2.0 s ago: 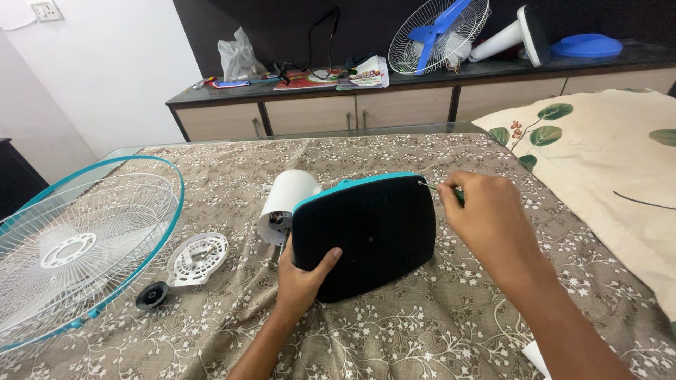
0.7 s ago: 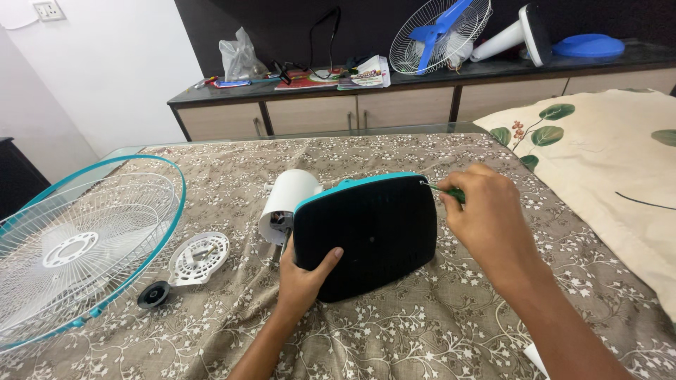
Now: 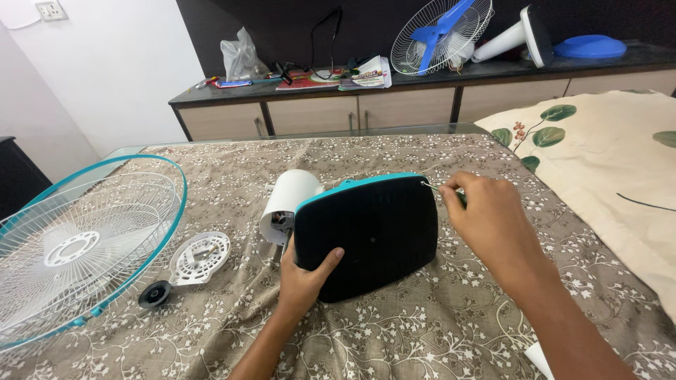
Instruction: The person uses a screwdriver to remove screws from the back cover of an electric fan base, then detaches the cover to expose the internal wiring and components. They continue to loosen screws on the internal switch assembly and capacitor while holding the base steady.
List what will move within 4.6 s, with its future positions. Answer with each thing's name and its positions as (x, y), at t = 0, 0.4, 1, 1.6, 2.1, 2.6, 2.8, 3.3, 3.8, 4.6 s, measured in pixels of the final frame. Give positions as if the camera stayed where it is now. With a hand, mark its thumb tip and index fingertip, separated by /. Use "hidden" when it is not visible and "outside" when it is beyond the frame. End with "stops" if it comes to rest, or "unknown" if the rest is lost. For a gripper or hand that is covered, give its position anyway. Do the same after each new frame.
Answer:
right hand: (444, 189)/(446, 189) (449, 201)/(444, 190) (444, 191)/(446, 189) (428, 200)/(439, 179) (444, 191)/(443, 187) (449, 200)/(440, 189) (428, 198)/(441, 175) (444, 204)/(439, 187) (428, 200)/(444, 183) (443, 202)/(436, 190)

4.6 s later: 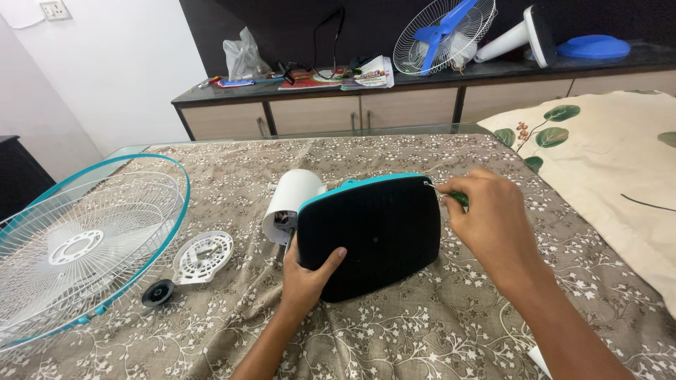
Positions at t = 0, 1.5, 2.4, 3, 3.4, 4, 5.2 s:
green-handled screwdriver: (455, 194) (475, 181) (445, 205) (443, 203) (461, 196) (580, 222) (562, 215)
right hand: (447, 202)/(440, 191) (459, 187)/(459, 183) (438, 199)/(441, 187) (447, 198)/(450, 192) (455, 189)/(459, 180) (560, 243)/(576, 247) (543, 226)/(559, 230)

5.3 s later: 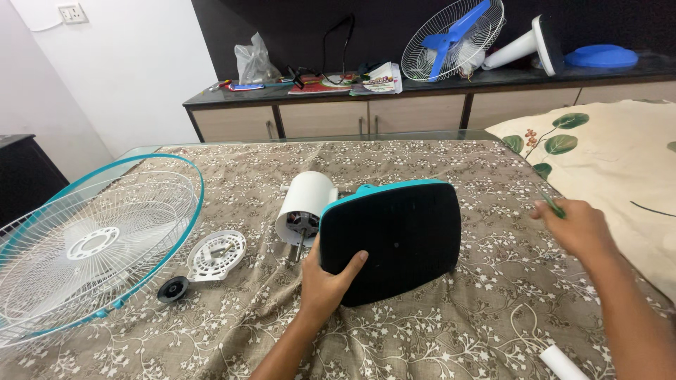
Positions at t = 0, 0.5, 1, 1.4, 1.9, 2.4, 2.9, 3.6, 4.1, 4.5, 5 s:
green-handled screwdriver: (553, 206) (473, 206) (468, 212) (471, 211) (474, 213) (471, 213) (465, 213) (479, 216) (511, 193) (616, 181) (657, 203)
black vented base cover: (392, 243) (386, 241) (387, 240) (388, 239) (389, 240) (388, 239) (384, 236) (398, 249) (427, 236) (517, 173) (560, 171)
teal fan base with white motor: (374, 189) (370, 188) (369, 187) (370, 186) (371, 188) (368, 187) (364, 184) (363, 196) (339, 235) (382, 237) (381, 237)
left hand: (365, 253)/(348, 230) (357, 247)/(312, 215) (330, 238)/(317, 221) (321, 237)/(320, 239) (321, 238)/(321, 240) (323, 237)/(317, 239) (320, 232)/(321, 244) (343, 242)/(327, 244) (305, 243)/(299, 235) (309, 236)/(298, 232) (326, 239)/(310, 231)
right hand: (537, 207)/(538, 217) (459, 197)/(460, 210) (455, 200)/(459, 204) (456, 200)/(458, 216) (458, 203)/(457, 217) (443, 210)/(457, 202) (442, 211)/(453, 209) (453, 204)/(469, 213) (499, 191)/(489, 204) (603, 178)/(591, 190) (628, 181)/(631, 184)

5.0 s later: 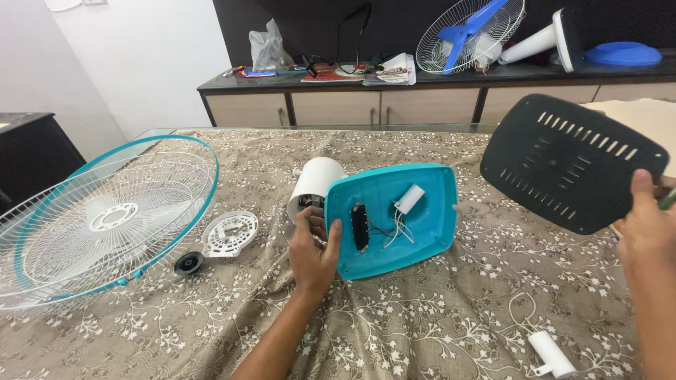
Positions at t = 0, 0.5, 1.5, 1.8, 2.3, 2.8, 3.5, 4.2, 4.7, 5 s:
green-handled screwdriver: (668, 198) (554, 201) (511, 212) (496, 209) (483, 187) (499, 217) (552, 222) (404, 244) (399, 245) (396, 243)
black vented base cover: (571, 164) (518, 179) (504, 205) stops
left hand: (338, 221)/(323, 213) (339, 222)/(330, 215) (339, 222)/(316, 210) (361, 234)/(336, 217) (359, 231)/(343, 219) (350, 229)/(339, 216) (348, 228)/(339, 217) (362, 227)/(345, 197) stops
right hand: (639, 176)/(643, 179) (534, 198)/(547, 195) (494, 214)/(504, 212) (480, 205)/(494, 217) (472, 184)/(463, 203) (490, 211)/(485, 222) (538, 220)/(542, 229) (400, 247)/(406, 234) (394, 251)/(397, 238) (394, 251)/(395, 236)

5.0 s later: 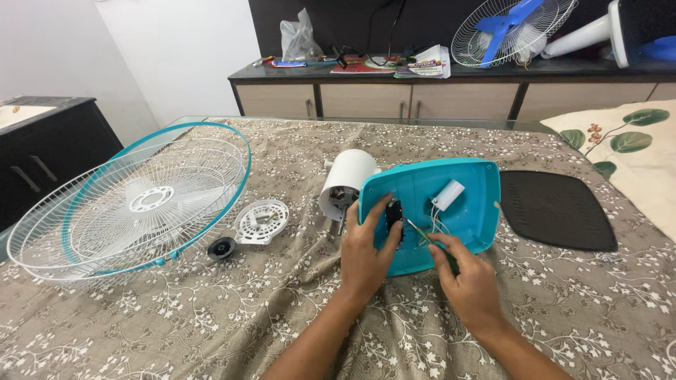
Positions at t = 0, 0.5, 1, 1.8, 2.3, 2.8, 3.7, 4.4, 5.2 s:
green-handled screwdriver: (433, 243) (454, 235) (425, 238) (416, 219) (428, 218) (426, 219) (421, 217) stops
right hand: (431, 250)/(432, 236) (450, 239)/(454, 231) (427, 241)/(423, 231) (413, 220)/(415, 219) (417, 216)/(420, 212) (417, 222)/(417, 212) (415, 219)/(414, 207) (413, 217)/(419, 209) (404, 224)/(406, 203)

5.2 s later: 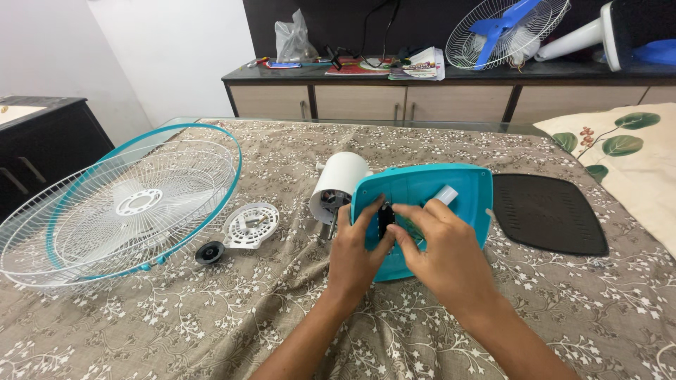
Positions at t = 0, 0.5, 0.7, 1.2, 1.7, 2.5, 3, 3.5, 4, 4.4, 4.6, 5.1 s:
green-handled screwdriver: (408, 218) (412, 220) (412, 223) (412, 219) (418, 216) (409, 223) (426, 213) (420, 217) (402, 217) stops
right hand: (394, 229)/(396, 208) (402, 223)/(408, 216) (403, 229)/(401, 217) (402, 221)/(418, 228) (414, 223)/(412, 214) (410, 228)/(404, 221) (412, 218)/(413, 203) (407, 226)/(407, 208) (396, 234)/(396, 215) (403, 224)/(412, 218) (405, 233)/(401, 219) (408, 220)/(417, 224)

